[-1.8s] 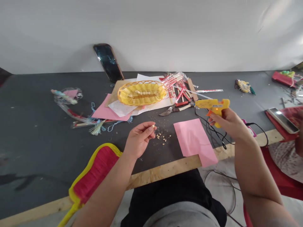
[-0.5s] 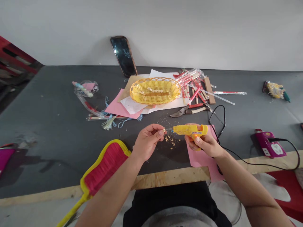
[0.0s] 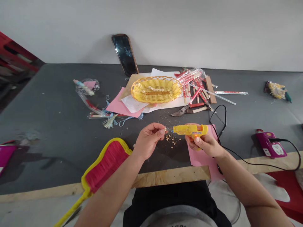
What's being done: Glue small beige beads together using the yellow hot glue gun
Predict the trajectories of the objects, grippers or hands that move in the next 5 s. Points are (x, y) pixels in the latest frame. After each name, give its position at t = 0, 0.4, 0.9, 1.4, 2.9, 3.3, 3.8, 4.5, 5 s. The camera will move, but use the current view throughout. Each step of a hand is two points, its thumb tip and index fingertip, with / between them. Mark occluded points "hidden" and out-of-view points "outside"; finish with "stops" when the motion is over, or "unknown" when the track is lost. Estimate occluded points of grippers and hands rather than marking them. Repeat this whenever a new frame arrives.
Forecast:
yellow hot glue gun: (192, 131) (192, 131) (192, 131) (192, 131) (192, 131) (192, 131) (198, 125) (204, 117) (207, 118)
right hand: (195, 138)/(186, 131) (194, 139)/(185, 129) (194, 139)/(185, 129) (194, 139)/(186, 128) (194, 139)/(186, 126) (194, 140)/(186, 126) (202, 128)/(196, 130) (206, 125)/(205, 117) (180, 135)/(178, 139)

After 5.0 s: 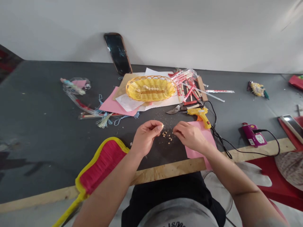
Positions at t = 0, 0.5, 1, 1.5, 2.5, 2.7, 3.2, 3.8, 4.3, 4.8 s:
small beige bead cluster: (162, 125) (166, 128) (167, 129) (168, 130) (169, 131) stops
left hand: (165, 127)/(162, 125) (167, 129)/(164, 127) (167, 130)/(165, 129) (167, 130)/(165, 130) (169, 132)/(166, 132) (169, 132)/(166, 132) (170, 134)/(165, 126) (170, 131)/(168, 131) (170, 132)/(168, 133) (169, 132)/(168, 134)
right hand: (176, 131)/(175, 134) (170, 129)/(170, 131) (170, 129)/(169, 132) (170, 129)/(170, 132) (171, 130)/(171, 135) (171, 130)/(171, 134) (170, 134)/(165, 132) (170, 132)/(166, 130) (169, 133)/(166, 131) (173, 128)/(170, 129)

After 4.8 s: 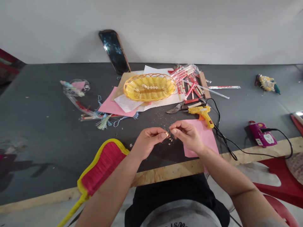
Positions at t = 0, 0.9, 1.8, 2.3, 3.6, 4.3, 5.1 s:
yellow hot glue gun: (201, 112) (201, 112) (201, 112) (201, 112) (201, 112) (201, 112) (207, 105)
small beige bead cluster: (167, 134) (167, 134) (167, 136) (166, 134) (166, 135) (160, 128) (163, 132)
left hand: (168, 134)/(167, 136) (167, 132)/(167, 137) (169, 137)/(165, 140) (168, 135)/(166, 135) (168, 135)/(167, 135) (162, 129)/(161, 127) (164, 134)/(162, 131)
right hand: (171, 131)/(169, 131) (167, 136)/(164, 134) (166, 139)/(162, 136) (167, 136)/(165, 131) (168, 136)/(164, 135) (206, 118)/(205, 114) (212, 113)/(212, 110)

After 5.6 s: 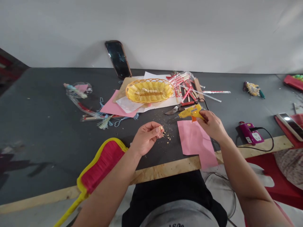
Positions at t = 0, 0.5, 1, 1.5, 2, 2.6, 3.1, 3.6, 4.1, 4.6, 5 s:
small beige bead cluster: (161, 128) (163, 130) (166, 131) (166, 132) (166, 132) (166, 132) (166, 131) (167, 131) (167, 131) (164, 129) (162, 126)
left hand: (162, 130)/(160, 129) (163, 131)/(161, 131) (166, 131)/(165, 132) (167, 133)/(165, 133) (168, 133)/(165, 133) (167, 132)/(166, 133) (167, 133)/(165, 133) (167, 133)/(166, 133) (168, 132)/(166, 133) (166, 129)/(163, 130) (164, 127)/(159, 129)
right hand: (199, 119)/(198, 115) (167, 132)/(164, 130) (170, 130)/(165, 133) (169, 131)/(166, 133) (169, 131)/(166, 133) (169, 130)/(165, 133) (168, 132)/(166, 132) (168, 131)/(166, 132) (169, 130)/(167, 132) (174, 125)/(171, 125) (197, 124)/(197, 121)

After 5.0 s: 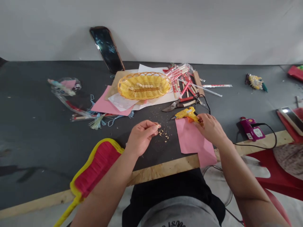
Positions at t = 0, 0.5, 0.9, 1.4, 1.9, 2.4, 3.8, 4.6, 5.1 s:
yellow hot glue gun: (188, 114) (191, 110) (200, 106) (184, 120) (184, 119) (182, 120) stops
left hand: (160, 127)/(155, 129) (159, 126)/(155, 121) (156, 124)/(156, 120) stops
right hand: (196, 121)/(196, 118) (199, 115)/(196, 110) (196, 113)/(197, 111) (181, 127)/(181, 120) (181, 126)/(180, 125) stops

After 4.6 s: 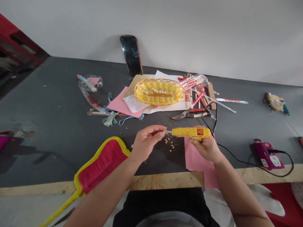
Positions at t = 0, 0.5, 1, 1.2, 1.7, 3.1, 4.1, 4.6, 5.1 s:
small beige bead cluster: (165, 132) (165, 131) (165, 131) (165, 131) (164, 130) (169, 136) (167, 131) (157, 133) (153, 134)
long translucent glue stick: (221, 104) (221, 104) (221, 104) (221, 104) (221, 104) (221, 104) (221, 104) (228, 106) outside
left hand: (165, 132)/(165, 129) (165, 132)/(165, 129) (165, 133)/(165, 129) (165, 132)/(164, 128) (165, 131)/(163, 126) (170, 138)/(168, 132) (167, 131)/(167, 129) (157, 134)/(159, 134) (153, 131)/(156, 129)
right hand: (190, 138)/(189, 138) (190, 138)/(189, 136) (189, 138)/(189, 135) (189, 138)/(189, 135) (191, 137)/(190, 133) (176, 139)/(168, 137) (222, 110)/(219, 108) (227, 108)/(225, 108) (240, 121)/(243, 124)

